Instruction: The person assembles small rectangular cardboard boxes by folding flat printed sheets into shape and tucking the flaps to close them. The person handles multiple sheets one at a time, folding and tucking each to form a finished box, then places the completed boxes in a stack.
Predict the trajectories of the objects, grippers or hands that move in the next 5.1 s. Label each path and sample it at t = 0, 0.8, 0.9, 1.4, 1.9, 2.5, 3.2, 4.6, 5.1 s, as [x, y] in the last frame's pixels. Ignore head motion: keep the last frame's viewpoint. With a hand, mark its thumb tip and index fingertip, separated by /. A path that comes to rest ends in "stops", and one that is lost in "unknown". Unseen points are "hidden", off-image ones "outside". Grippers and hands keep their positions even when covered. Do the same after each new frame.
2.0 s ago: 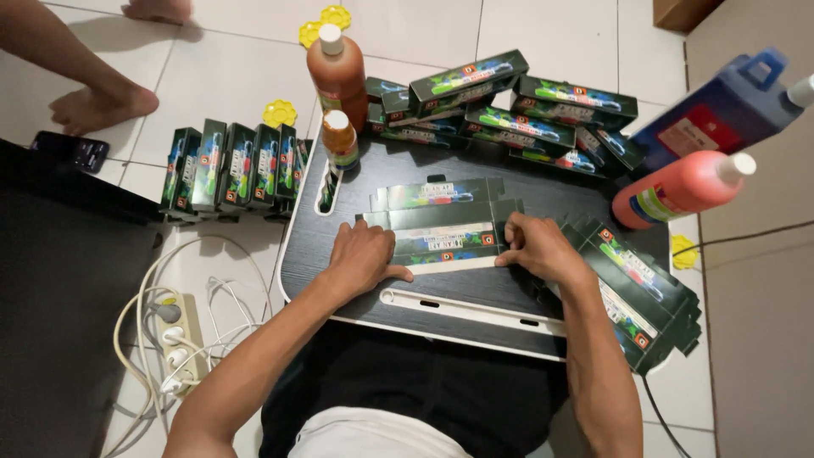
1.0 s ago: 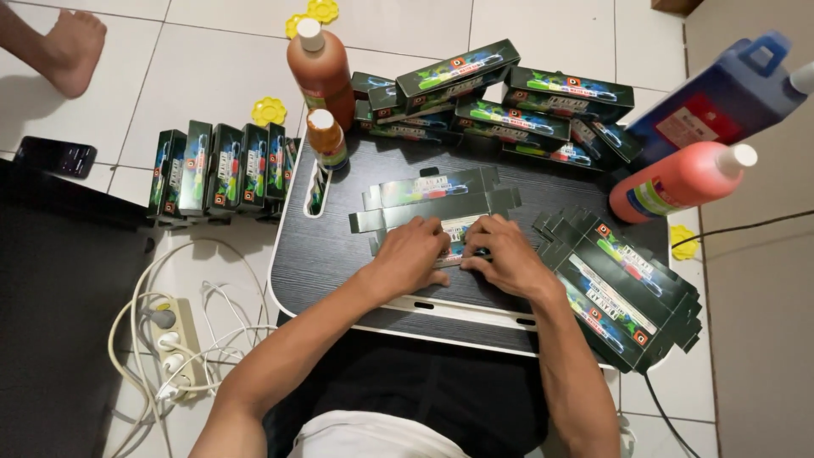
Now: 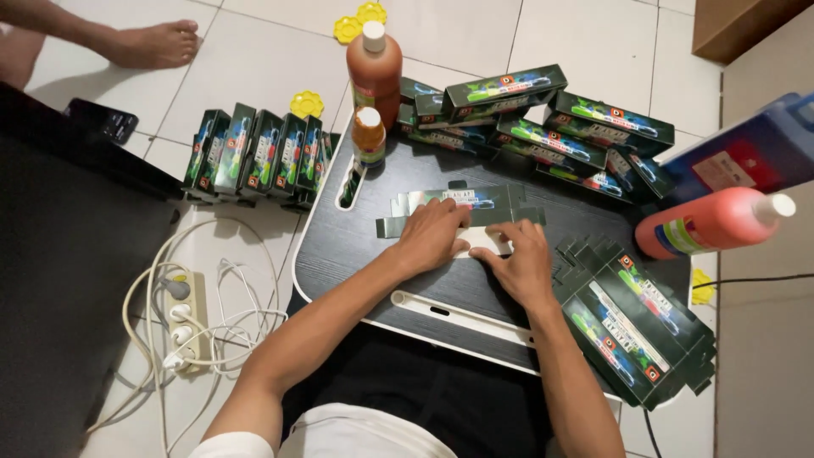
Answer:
printed cardboard box sheet: [463, 224] [464, 227] [463, 229] [460, 228] [460, 228] [463, 229] [463, 231] [455, 240] [455, 238]
left hand: [464, 249]/[463, 228] [458, 267]/[442, 226] [453, 266]/[436, 225] [431, 266]/[414, 229] [419, 270]/[413, 231] [465, 273]/[462, 241] [473, 269]/[468, 243] [455, 236]/[450, 206] [465, 238]/[446, 216]
right hand: [472, 258]/[490, 237] [473, 260]/[499, 237] [476, 260]/[503, 238] [494, 260]/[521, 235] [506, 261]/[525, 234] [497, 260]/[517, 236] [500, 248]/[520, 241] [475, 239]/[483, 227] [467, 238]/[481, 230]

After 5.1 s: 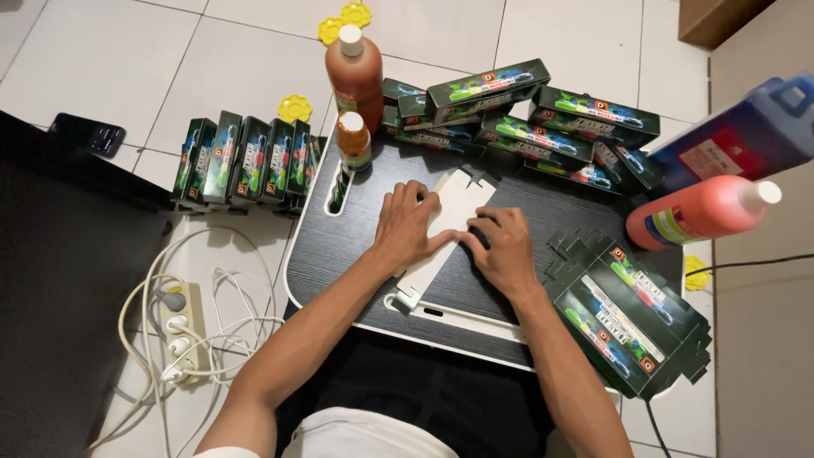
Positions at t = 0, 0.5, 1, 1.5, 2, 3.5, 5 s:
printed cardboard box sheet: [444, 233] [440, 240] [441, 241] [442, 243] [441, 242] [444, 237] [458, 247]
left hand: [454, 233]/[434, 211] [465, 233]/[435, 213] [466, 237]/[437, 210] [450, 271]/[438, 217] [439, 297]/[438, 219] [443, 287]/[441, 216] [471, 281]/[480, 246]
right hand: [455, 233]/[469, 224] [465, 223]/[475, 222] [466, 223]/[492, 217] [475, 213]/[497, 216] [477, 206]/[497, 212] [475, 198]/[498, 206] [481, 207]/[486, 215]

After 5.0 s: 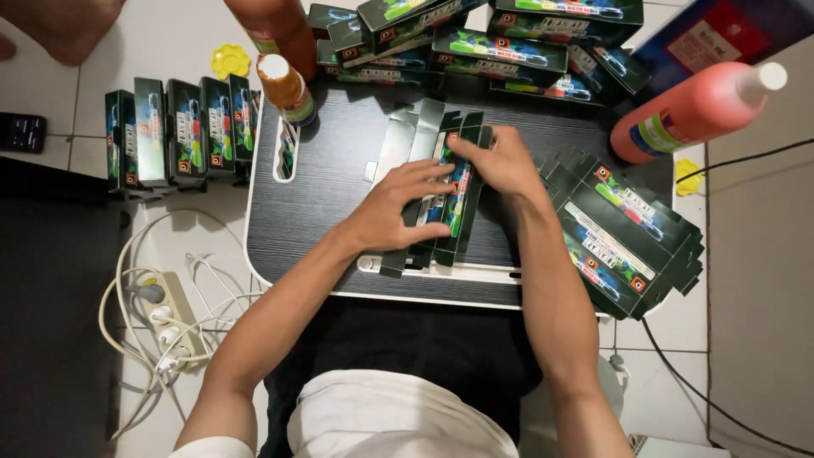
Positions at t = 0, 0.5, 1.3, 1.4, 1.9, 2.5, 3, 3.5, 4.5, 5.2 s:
printed cardboard box sheet: [430, 188] [436, 179] [430, 209] [427, 205] [428, 198] [434, 193] [429, 190] [432, 187] [427, 200] [431, 183]
left hand: [446, 225]/[453, 184] [412, 170]/[400, 158] [427, 171]/[430, 134] [422, 168]/[424, 138] [414, 164]/[415, 141] [424, 164]/[425, 159] [441, 195]/[432, 161] [437, 194]/[406, 154] [436, 153]/[431, 146] [418, 152]/[418, 141]
right hand: [452, 139]/[460, 146] [465, 155]/[473, 133] [455, 163]/[454, 146] [455, 160]/[457, 147] [456, 155]/[454, 146] [469, 162]/[463, 162] [452, 192]/[441, 167] [478, 175]/[472, 162] [459, 148]/[462, 144] [466, 139]/[500, 106]

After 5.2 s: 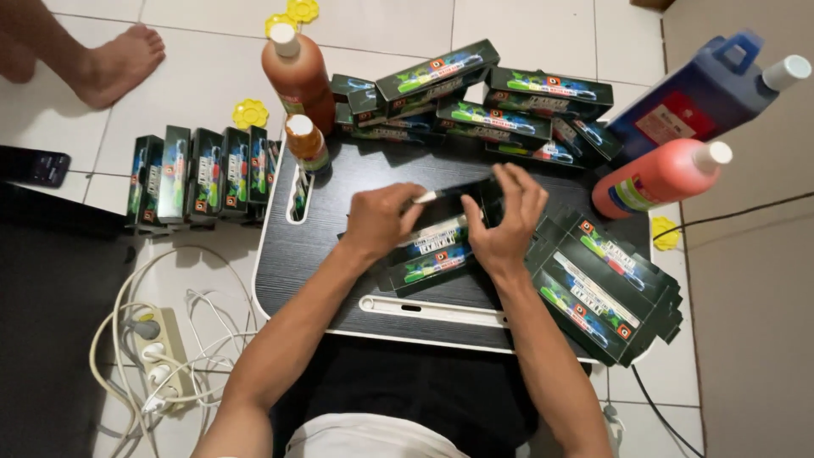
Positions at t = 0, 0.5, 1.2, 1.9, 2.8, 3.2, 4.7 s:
printed cardboard box sheet: [432, 235] [458, 212] [470, 231] [459, 219] [468, 235] [466, 232] [470, 205]
left hand: [421, 208]/[422, 199] [420, 206]/[411, 200] [467, 259]/[469, 222] [462, 234]/[470, 200] [467, 265]/[459, 269] [456, 276]/[457, 266] [449, 257]/[469, 206]
right hand: [464, 199]/[493, 172] [482, 198]/[527, 163] [490, 199]/[509, 172] [527, 206]/[505, 164] [509, 195]/[494, 204] [505, 189]/[492, 199] [524, 211]/[474, 208]

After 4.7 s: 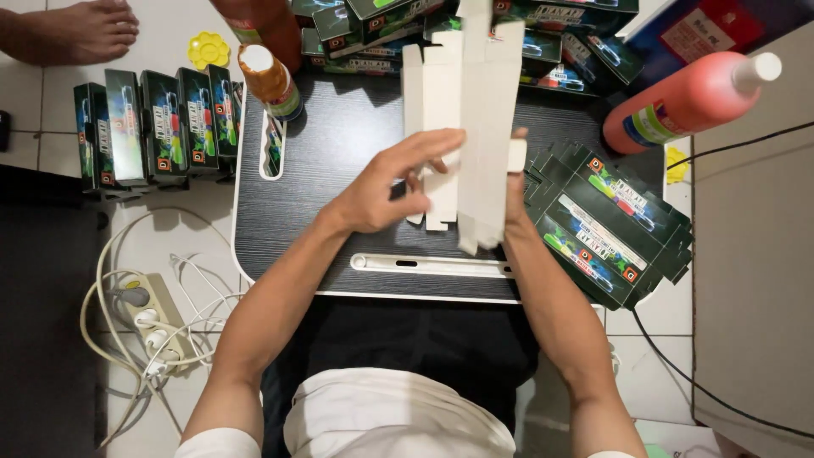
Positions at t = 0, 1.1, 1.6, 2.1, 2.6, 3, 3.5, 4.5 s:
printed cardboard box sheet: [463, 134] [448, 178] [450, 185] [446, 182] [442, 188] [442, 188] [433, 171] [433, 164]
left hand: [439, 198]/[461, 134] [410, 130]/[398, 127] [406, 121]/[403, 111] [411, 123]/[397, 109] [406, 116]/[399, 114] [399, 122]/[392, 105] [397, 120]/[393, 96] [395, 123]/[391, 107]
right hand: [527, 138]/[468, 136] [473, 144]/[482, 143] [467, 147]/[476, 144] [465, 139]/[474, 140] [459, 143]/[470, 140] [468, 142]/[489, 106] [469, 139]/[484, 96] [483, 131]/[482, 107]

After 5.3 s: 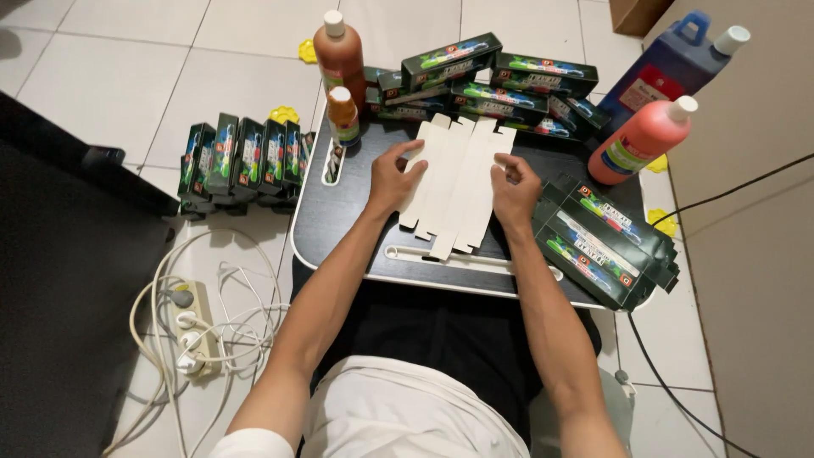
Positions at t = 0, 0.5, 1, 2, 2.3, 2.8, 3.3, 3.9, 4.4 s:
printed cardboard box sheet: [454, 184] [452, 191] [452, 192] [457, 207] [457, 205] [451, 202] [450, 204] [454, 222] [457, 224]
left hand: [427, 166]/[424, 142] [422, 165]/[414, 142] [419, 161]/[410, 136] [421, 166]/[420, 148] [429, 163]/[423, 153] [428, 160]/[425, 155] [423, 155]/[422, 159] [436, 173]/[434, 156] [441, 174]/[439, 165]
right hand: [495, 170]/[496, 155] [491, 178]/[515, 142] [488, 177]/[505, 140] [486, 179]/[495, 150] [487, 175]/[498, 143] [485, 175]/[491, 155] [481, 175]/[488, 155] [485, 187]/[485, 169] [484, 186]/[484, 169]

